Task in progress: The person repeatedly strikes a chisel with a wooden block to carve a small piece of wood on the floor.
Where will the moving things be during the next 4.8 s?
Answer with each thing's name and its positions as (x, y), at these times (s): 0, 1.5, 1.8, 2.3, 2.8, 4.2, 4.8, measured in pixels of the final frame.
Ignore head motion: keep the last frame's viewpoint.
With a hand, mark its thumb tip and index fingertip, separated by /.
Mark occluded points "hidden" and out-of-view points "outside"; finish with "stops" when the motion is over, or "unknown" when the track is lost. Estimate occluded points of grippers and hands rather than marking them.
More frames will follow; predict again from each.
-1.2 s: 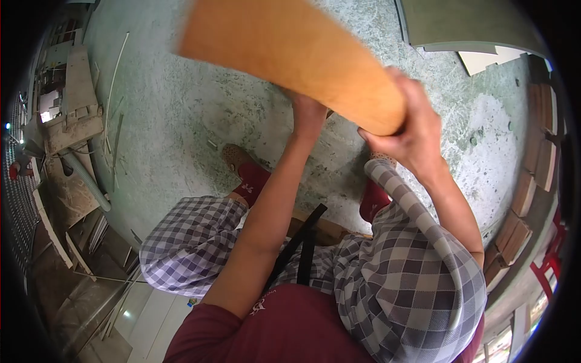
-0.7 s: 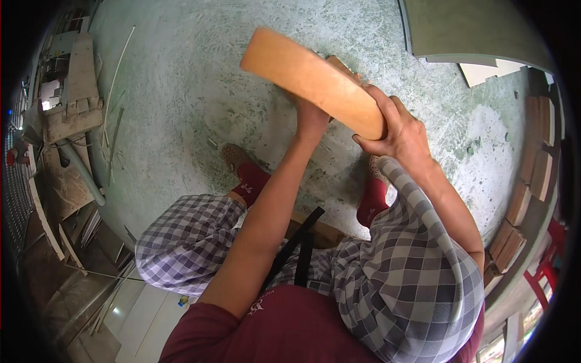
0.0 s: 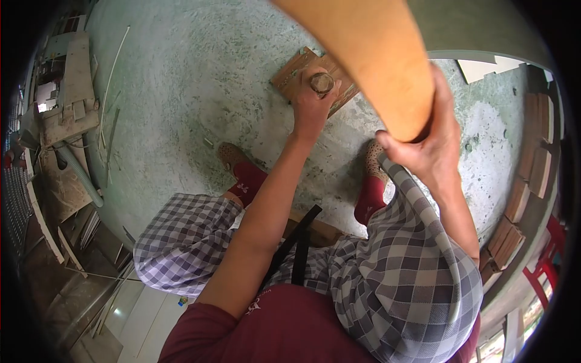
curved wooden block: (372, 45) (341, 67) (404, 86) (410, 108) (404, 107) (399, 104) (379, 74)
wooden-handled chisel: (320, 84) (316, 83) (277, 79) (287, 87) (297, 79) (324, 67) (339, 74)
left hand: (337, 84)/(323, 74) (336, 85)/(321, 72) (284, 71)/(282, 70) (301, 87)/(290, 76) (308, 85)/(304, 72) (341, 67)/(335, 66) (356, 82)/(343, 60)
right hand: (372, 132)/(413, 58) (375, 138)/(388, 85) (399, 137)/(420, 113) (405, 150)/(420, 135) (398, 149)/(415, 135) (394, 149)/(414, 131) (391, 148)/(415, 107)

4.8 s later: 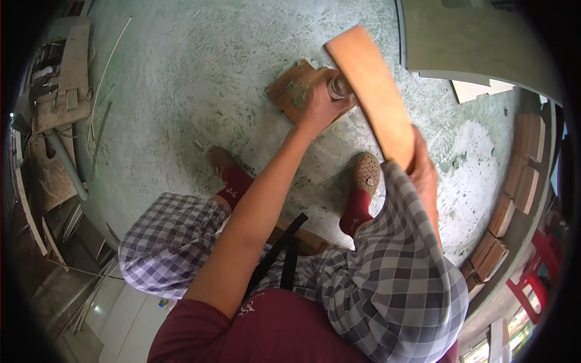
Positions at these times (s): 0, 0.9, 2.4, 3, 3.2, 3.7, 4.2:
curved wooden block: (377, 93) (388, 82) (401, 121) (397, 118) (397, 118) (396, 118) (413, 107)
wooden-handled chisel: (337, 88) (337, 95) (280, 75) (299, 82) (304, 79) (308, 82) (341, 98)
left hand: (353, 97)/(343, 75) (350, 105)/(344, 90) (297, 67)/(287, 67) (321, 82)/(315, 79) (324, 81)/(317, 77) (329, 83)/(322, 79) (353, 100)/(342, 86)
right hand: (383, 164)/(409, 126) (380, 164)/(419, 117) (392, 170)/(412, 144) (393, 168)/(411, 142) (392, 168)/(410, 143) (393, 169)/(409, 143) (390, 172)/(422, 141)

